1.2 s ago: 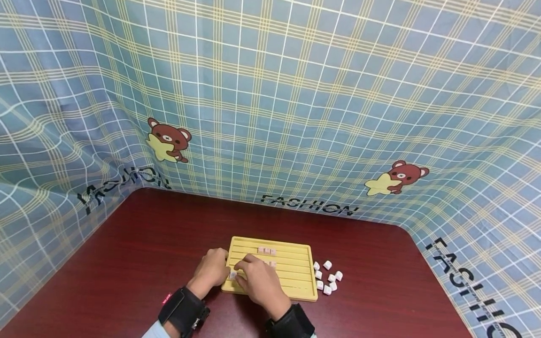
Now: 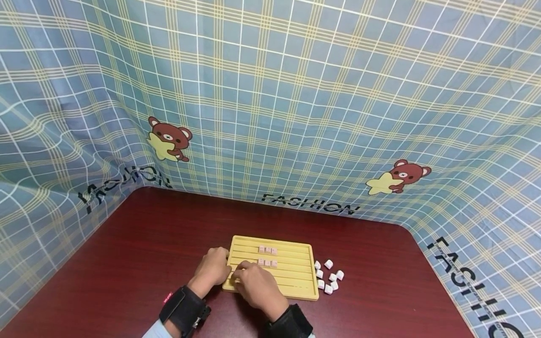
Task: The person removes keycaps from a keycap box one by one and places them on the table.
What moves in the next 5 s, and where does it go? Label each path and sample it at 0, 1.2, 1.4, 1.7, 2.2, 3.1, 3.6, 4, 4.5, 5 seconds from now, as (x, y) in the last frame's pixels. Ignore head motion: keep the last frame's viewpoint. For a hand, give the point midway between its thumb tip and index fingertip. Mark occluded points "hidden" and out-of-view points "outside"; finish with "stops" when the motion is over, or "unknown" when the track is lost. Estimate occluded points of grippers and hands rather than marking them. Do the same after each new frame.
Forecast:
white keycap: (237, 279) (286, 254) (303, 252) (321, 255) (326, 266) (328, 261) stops
right hand: (234, 285) (281, 258) (301, 255) (320, 256) (327, 268) (329, 265) (304, 252) (285, 253) (274, 263) (274, 266)

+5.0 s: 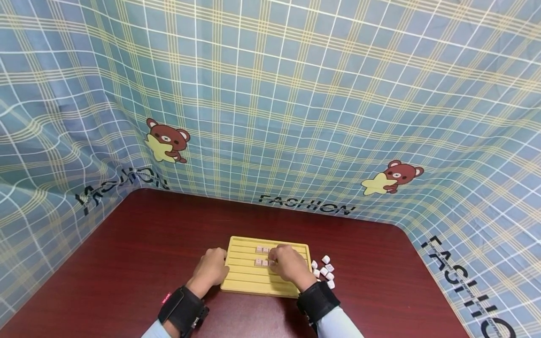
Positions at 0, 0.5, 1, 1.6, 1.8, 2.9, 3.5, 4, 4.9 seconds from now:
pink keycap: (271, 263) (271, 262) (287, 263) (331, 267) (341, 271) (342, 283) stops
right hand: (271, 266) (272, 266) (285, 266) (331, 271) (340, 273) (342, 285) (342, 282) (321, 268) (270, 259)

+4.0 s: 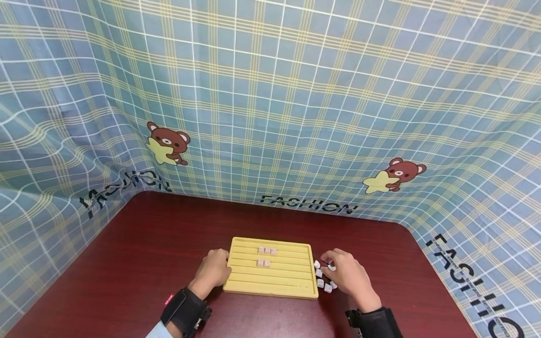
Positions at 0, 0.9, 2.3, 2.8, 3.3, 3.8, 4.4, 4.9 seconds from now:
pink keycap: (266, 264) (266, 264) (267, 263) (267, 263) (275, 263) (292, 271) (319, 273) (338, 272)
right hand: (323, 268) (271, 260) (267, 267) (267, 266) (274, 266) (291, 275) (320, 277) (338, 276)

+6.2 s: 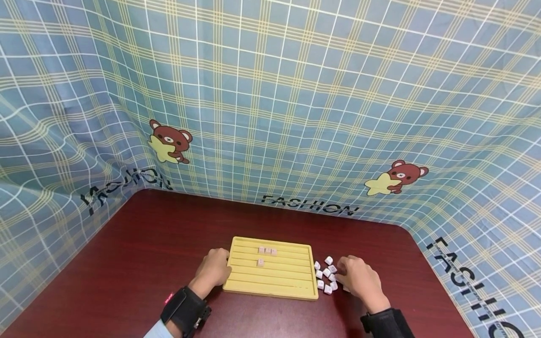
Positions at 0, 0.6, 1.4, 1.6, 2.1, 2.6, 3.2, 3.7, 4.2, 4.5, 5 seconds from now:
pink keycap: (260, 263) (260, 263) (260, 263) (260, 263) (260, 262) (261, 262) (261, 262) (273, 263) (297, 265) (311, 265) (346, 266)
right hand: (338, 275) (301, 260) (264, 261) (260, 260) (259, 263) (261, 264) (261, 264) (273, 266) (295, 268) (311, 269) (345, 268)

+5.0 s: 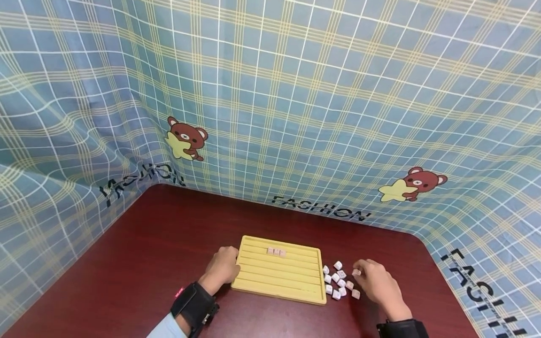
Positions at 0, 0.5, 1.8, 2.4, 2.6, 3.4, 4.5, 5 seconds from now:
right hand: (355, 274) (357, 281) (333, 264) (306, 258) (298, 258) (283, 254) stops

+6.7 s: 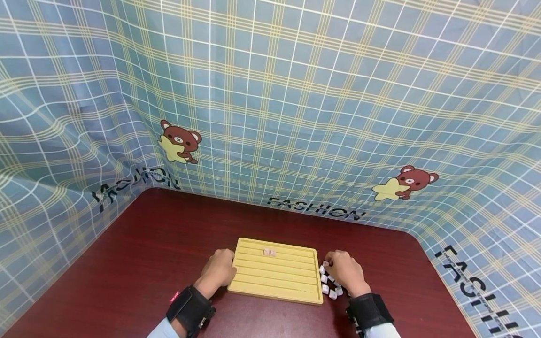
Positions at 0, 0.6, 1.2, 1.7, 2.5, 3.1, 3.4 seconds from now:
right hand: (327, 267) (320, 261) (295, 252) (280, 249) (271, 253) stops

